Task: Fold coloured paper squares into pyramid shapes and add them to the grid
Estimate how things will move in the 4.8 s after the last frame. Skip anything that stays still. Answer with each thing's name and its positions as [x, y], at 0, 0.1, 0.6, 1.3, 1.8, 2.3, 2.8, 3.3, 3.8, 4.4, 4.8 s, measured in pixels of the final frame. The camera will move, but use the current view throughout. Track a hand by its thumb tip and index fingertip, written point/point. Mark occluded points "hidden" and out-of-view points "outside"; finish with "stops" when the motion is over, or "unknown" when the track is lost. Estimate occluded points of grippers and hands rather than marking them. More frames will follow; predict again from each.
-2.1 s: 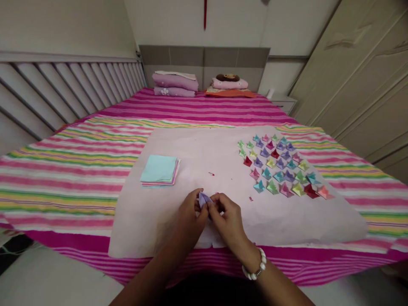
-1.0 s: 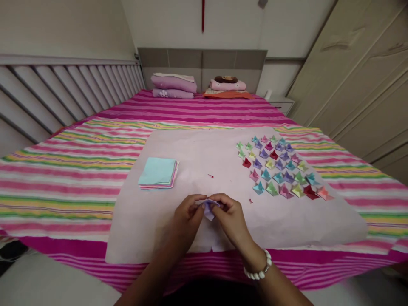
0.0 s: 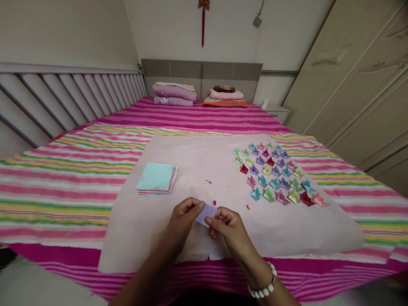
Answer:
left hand: [206, 204]/[203, 208] [207, 208]/[200, 200] [207, 214]/[201, 214] [204, 216]/[204, 216] [204, 221]/[206, 212] [199, 209]/[203, 213] [204, 218]/[198, 218] [205, 221]/[201, 220] [208, 213]/[207, 209] [202, 221]/[213, 211] [202, 210]/[203, 210]
right hand: [205, 219]/[213, 224] [208, 214]/[215, 220] [207, 215]/[207, 205] [212, 218]/[208, 216] [209, 219]/[208, 208] [208, 218]/[209, 222] [213, 209]/[212, 219] [210, 216]/[209, 222] [210, 212]/[204, 212] [211, 210]/[209, 208] [204, 213]/[204, 216]

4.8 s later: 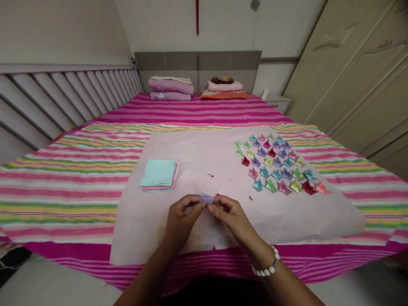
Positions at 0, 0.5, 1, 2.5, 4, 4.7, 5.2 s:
left hand: [206, 202]/[207, 202] [209, 202]/[205, 192] [206, 194]/[203, 210] [208, 208]/[210, 208] [209, 208]/[208, 202] [207, 207]/[202, 205] [205, 201]/[202, 206]
right hand: [208, 205]/[208, 208] [205, 211]/[211, 219] [205, 211]/[210, 221] [218, 211]/[219, 209] [217, 206]/[208, 205] [215, 205]/[210, 203] [213, 208]/[209, 208]

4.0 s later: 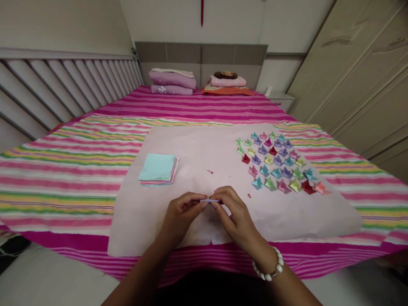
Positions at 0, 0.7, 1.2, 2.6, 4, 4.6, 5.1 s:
purple origami paper piece: [210, 201] [210, 198] [206, 199] [204, 203] [214, 184] stops
left hand: [208, 204]/[207, 198] [206, 202]/[201, 201] [204, 197]/[201, 202] [203, 193]/[201, 205] [212, 186]/[212, 186] [212, 186]/[210, 186] [206, 188]/[209, 187]
right hand: [216, 203]/[207, 201] [214, 201]/[209, 199] [212, 204]/[207, 204] [209, 201]/[211, 208] [213, 186]/[212, 185] [216, 186]/[216, 188] [219, 190]/[217, 187]

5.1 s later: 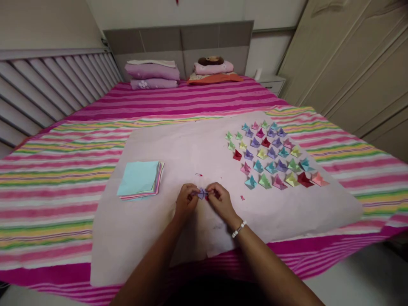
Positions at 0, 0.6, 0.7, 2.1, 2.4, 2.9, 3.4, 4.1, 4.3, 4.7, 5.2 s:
purple origami paper piece: [202, 194] [205, 193] [204, 193] [239, 132] [242, 125] [235, 129] stops
left hand: [195, 195]/[199, 193] [201, 195]/[204, 192] [200, 194]/[204, 191] [192, 185]/[190, 177] [192, 187]/[190, 178] [192, 188]/[191, 179] [192, 187]/[192, 178] [146, 194]/[145, 184] [145, 192]/[142, 182] [146, 188]/[144, 181] [141, 186]/[141, 182]
right hand: [210, 195]/[207, 193] [211, 193]/[206, 194] [211, 193]/[206, 194] [243, 137]/[240, 138] [240, 127]/[242, 124] [236, 129]/[239, 126] [209, 145]/[207, 145] [175, 189]/[171, 182] [172, 195]/[168, 187] [173, 195]/[168, 189] [173, 195]/[169, 191]

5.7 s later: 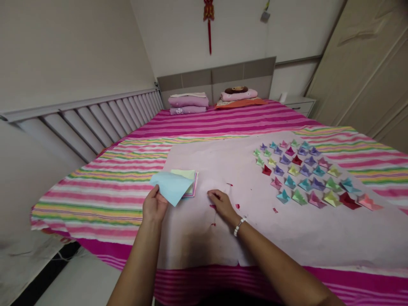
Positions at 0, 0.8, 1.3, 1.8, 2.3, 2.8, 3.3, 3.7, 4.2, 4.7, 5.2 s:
light blue paper square: [172, 185] [211, 194] [228, 209] [223, 205] [226, 214] [225, 207] [221, 204] [218, 204] [216, 206] [215, 202] [218, 193]
left hand: [159, 184]/[162, 181] [194, 189]/[195, 185] [202, 209]/[204, 193] [210, 216]/[210, 202] [210, 217]/[213, 206] [208, 218]/[213, 209] [212, 203]/[194, 184] [219, 202]/[224, 200] [219, 206]/[222, 203] [220, 207]/[226, 204] [226, 212]/[227, 208]
right hand: [209, 193]/[207, 195] [235, 201]/[223, 202] [241, 208]/[234, 197] [248, 207]/[244, 196] [249, 214]/[245, 202] [251, 212]/[251, 212] [241, 207]/[241, 191] [236, 208]/[234, 207] [237, 220]/[230, 211] [237, 215]/[235, 214] [231, 213]/[236, 217]

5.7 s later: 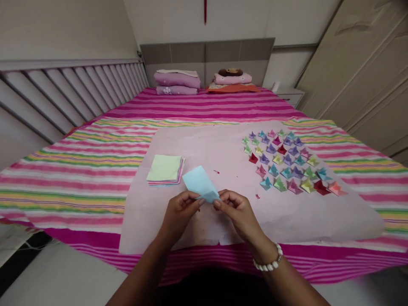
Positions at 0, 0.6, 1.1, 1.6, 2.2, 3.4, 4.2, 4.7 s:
light blue paper square: [201, 184] [202, 186] [211, 193] [213, 198] [212, 198] [215, 209] [216, 211] [216, 204]
left hand: [204, 200]/[203, 201] [203, 194]/[187, 177] [207, 201]/[197, 184] [209, 204]/[205, 186] [208, 202]/[198, 181] [210, 205]/[208, 202] [208, 203]/[206, 206] [207, 204]/[203, 212]
right hand: [214, 203]/[219, 206] [213, 201]/[219, 205] [214, 199]/[218, 203] [212, 203]/[211, 198] [213, 203]/[213, 198] [222, 196]/[221, 182] [221, 197]/[221, 195] [210, 203]/[212, 205]

